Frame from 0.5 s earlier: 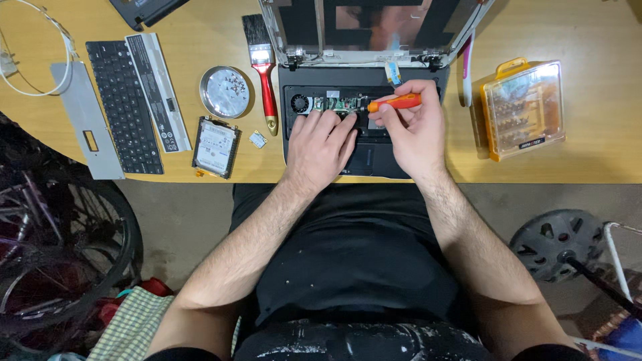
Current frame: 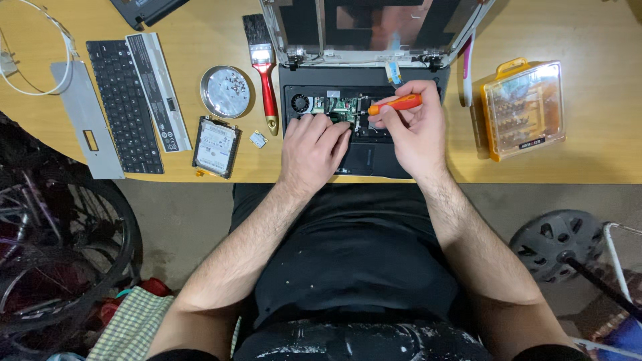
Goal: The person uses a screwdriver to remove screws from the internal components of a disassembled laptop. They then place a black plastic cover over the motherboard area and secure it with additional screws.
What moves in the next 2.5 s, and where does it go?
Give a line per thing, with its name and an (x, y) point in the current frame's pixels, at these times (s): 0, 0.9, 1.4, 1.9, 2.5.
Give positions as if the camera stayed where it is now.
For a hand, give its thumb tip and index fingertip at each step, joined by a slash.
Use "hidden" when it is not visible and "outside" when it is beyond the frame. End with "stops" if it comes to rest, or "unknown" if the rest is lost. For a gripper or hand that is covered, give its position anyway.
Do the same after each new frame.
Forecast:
orange-handled screwdriver: (394, 104) (396, 102) (398, 101) (408, 119) (390, 102)
left hand: (348, 130)/(346, 124) (352, 111)/(343, 111) (354, 108)/(345, 112) (345, 99)/(339, 107) (345, 96)/(336, 106)
right hand: (383, 110)/(397, 92) (386, 107)/(400, 92) (388, 105)/(403, 91) (400, 121)/(414, 106) (381, 108)/(393, 92)

